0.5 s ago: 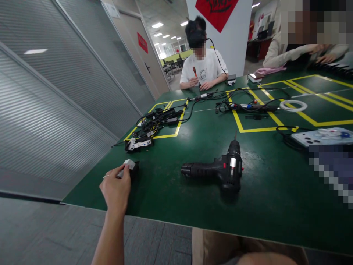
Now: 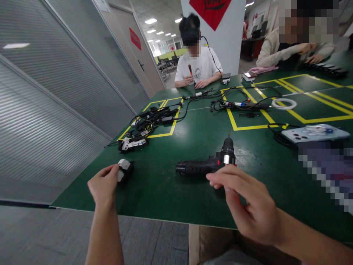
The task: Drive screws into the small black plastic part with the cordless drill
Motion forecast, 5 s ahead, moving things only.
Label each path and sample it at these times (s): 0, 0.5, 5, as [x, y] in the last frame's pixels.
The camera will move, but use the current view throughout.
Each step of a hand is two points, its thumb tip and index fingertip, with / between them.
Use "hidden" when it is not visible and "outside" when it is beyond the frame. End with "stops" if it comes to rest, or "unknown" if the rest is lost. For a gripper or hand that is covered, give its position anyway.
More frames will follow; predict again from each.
left hand: [120, 165]/[114, 165] [128, 167]/[121, 170] unknown
right hand: [230, 193]/[207, 182] [236, 161]/[225, 157] [275, 196]/[269, 190]

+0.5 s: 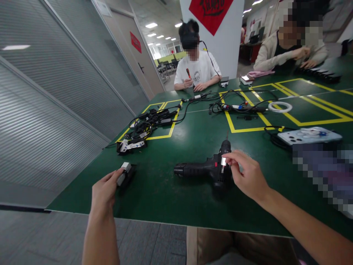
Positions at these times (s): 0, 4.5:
right hand: [233, 163]/[222, 159] [270, 197]/[265, 191]

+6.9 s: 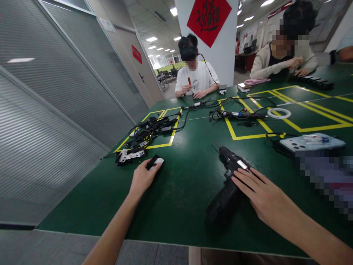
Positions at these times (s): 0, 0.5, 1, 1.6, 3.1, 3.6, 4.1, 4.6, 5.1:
black cordless drill: [234, 179] [242, 172] [243, 160] [275, 156] [260, 156] [267, 150] [260, 155] [258, 159] [253, 161]
small black plastic part with white patch: [156, 162] [193, 135] [191, 137] [210, 142] [212, 139] stops
left hand: [160, 163]/[152, 159] [197, 136]/[192, 131] [194, 137]/[193, 136] [210, 142]/[211, 141] [212, 142]/[212, 138] stops
right hand: [253, 194]/[232, 181] [233, 177]/[243, 186] [242, 166]/[241, 167] [269, 154]/[246, 151] [243, 161]/[240, 156] [253, 152]/[245, 152] [245, 163]/[241, 165] [244, 166]/[241, 168] [239, 168]/[237, 170]

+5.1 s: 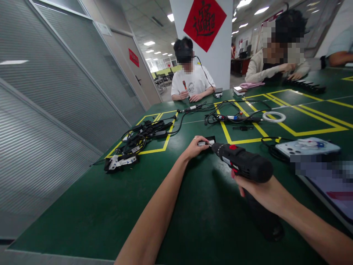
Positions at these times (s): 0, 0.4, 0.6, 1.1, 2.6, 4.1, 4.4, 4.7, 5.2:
black cordless drill: [248, 169] [245, 170] [249, 167] [249, 168] [248, 165] stops
right hand: [233, 177]/[231, 178] [230, 181]/[228, 179] [234, 178]/[233, 181] [233, 178]/[233, 181] [232, 174]/[233, 178] [231, 170]/[231, 174] [231, 172]/[232, 176] stops

